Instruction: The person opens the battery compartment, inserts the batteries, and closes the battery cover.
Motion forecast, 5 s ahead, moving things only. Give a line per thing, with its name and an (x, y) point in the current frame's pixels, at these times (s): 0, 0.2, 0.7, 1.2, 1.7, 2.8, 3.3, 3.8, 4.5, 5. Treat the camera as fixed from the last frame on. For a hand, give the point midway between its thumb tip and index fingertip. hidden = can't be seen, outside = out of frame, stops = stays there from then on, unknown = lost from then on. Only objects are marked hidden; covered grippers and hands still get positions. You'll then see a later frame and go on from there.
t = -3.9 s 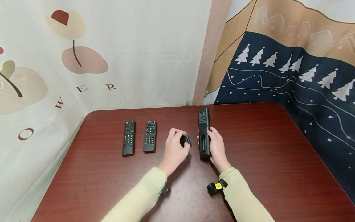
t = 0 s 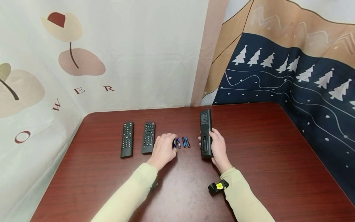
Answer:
blue and silver battery: (175, 142) (175, 142) (176, 143) (179, 143) (185, 143) (194, 144) (197, 145) (199, 146) (202, 148) (203, 148)
left hand: (170, 143) (170, 143) (172, 143) (176, 143) (180, 144) (190, 147) (193, 147) (196, 148) (199, 149) (200, 149)

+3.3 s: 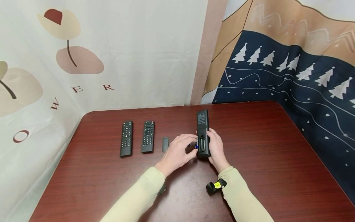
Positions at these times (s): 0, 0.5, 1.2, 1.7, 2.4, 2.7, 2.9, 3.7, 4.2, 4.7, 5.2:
blue and silver battery: (196, 144) (199, 145) (202, 147) (203, 147) (204, 146) (203, 145) stops
left hand: (193, 146) (195, 147) (198, 148) (200, 148) (200, 146) (200, 145) (199, 145) (197, 143) (196, 145) (193, 145) (192, 145)

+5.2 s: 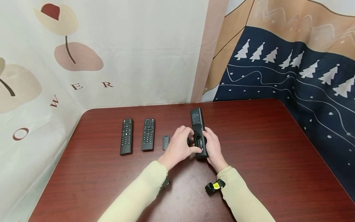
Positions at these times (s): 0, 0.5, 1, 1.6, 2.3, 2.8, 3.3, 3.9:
left hand: (193, 144) (188, 143) (184, 143) (177, 143) (177, 142) (176, 141) (178, 141) (182, 141)

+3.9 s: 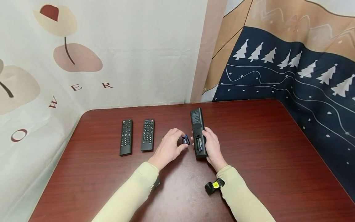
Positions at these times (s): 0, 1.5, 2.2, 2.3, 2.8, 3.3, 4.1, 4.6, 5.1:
blue and silver battery: (184, 140) (196, 142) (196, 143) (196, 143) (198, 144) (199, 144) (200, 144) stops
left hand: (182, 142) (192, 142) (193, 144) (193, 144) (196, 147) stops

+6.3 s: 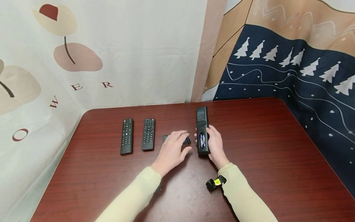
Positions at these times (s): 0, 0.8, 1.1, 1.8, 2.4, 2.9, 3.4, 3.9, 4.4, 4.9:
black battery cover: (165, 139) hidden hidden (168, 143) (170, 142) (174, 140) (179, 138) (185, 140) (190, 139) (194, 139)
left hand: (185, 141) (174, 140) (170, 141) (165, 142) (169, 140) (173, 137) (179, 137) (184, 139) (188, 139) (192, 141)

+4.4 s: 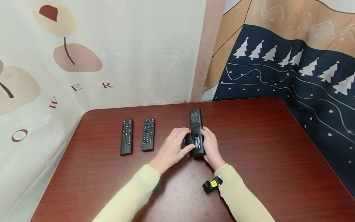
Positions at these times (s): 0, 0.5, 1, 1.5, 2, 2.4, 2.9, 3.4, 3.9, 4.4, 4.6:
black battery cover: (190, 139) (193, 139) (195, 140) (196, 140) (196, 140) (197, 141) (197, 142) stops
left hand: (188, 139) (192, 141) (193, 142) (193, 141) (193, 140) (196, 143) (196, 147) (196, 147) (196, 146) (197, 143) (197, 143)

